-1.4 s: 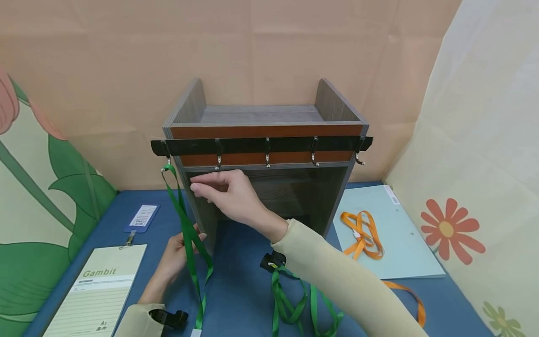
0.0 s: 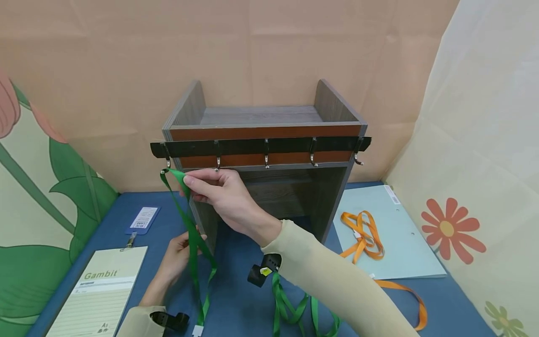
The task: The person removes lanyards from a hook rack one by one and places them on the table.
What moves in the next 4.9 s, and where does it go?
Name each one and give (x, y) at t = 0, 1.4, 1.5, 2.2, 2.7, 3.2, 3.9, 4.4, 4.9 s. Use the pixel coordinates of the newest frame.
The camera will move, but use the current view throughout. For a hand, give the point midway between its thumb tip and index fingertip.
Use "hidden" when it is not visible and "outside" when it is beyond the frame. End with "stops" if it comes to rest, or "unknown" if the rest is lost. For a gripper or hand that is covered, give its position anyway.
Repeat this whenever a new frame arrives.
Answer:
green lanyard with white clip: (195, 243) (232, 228) (237, 224) (244, 211) (255, 206) (240, 217) (233, 267) (242, 294) (242, 301)
left hand: (201, 240) (200, 229) stops
right hand: (182, 181) (210, 160) (213, 155) (232, 137) (240, 135) (238, 152) (248, 217) (253, 253) (245, 264)

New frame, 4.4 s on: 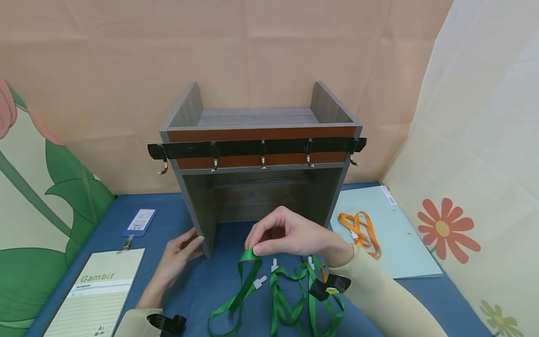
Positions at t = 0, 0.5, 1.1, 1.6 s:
green lanyard with white clip: (240, 295) (240, 303) (236, 307) hidden
right hand: (250, 253) (242, 264) (235, 286) unknown

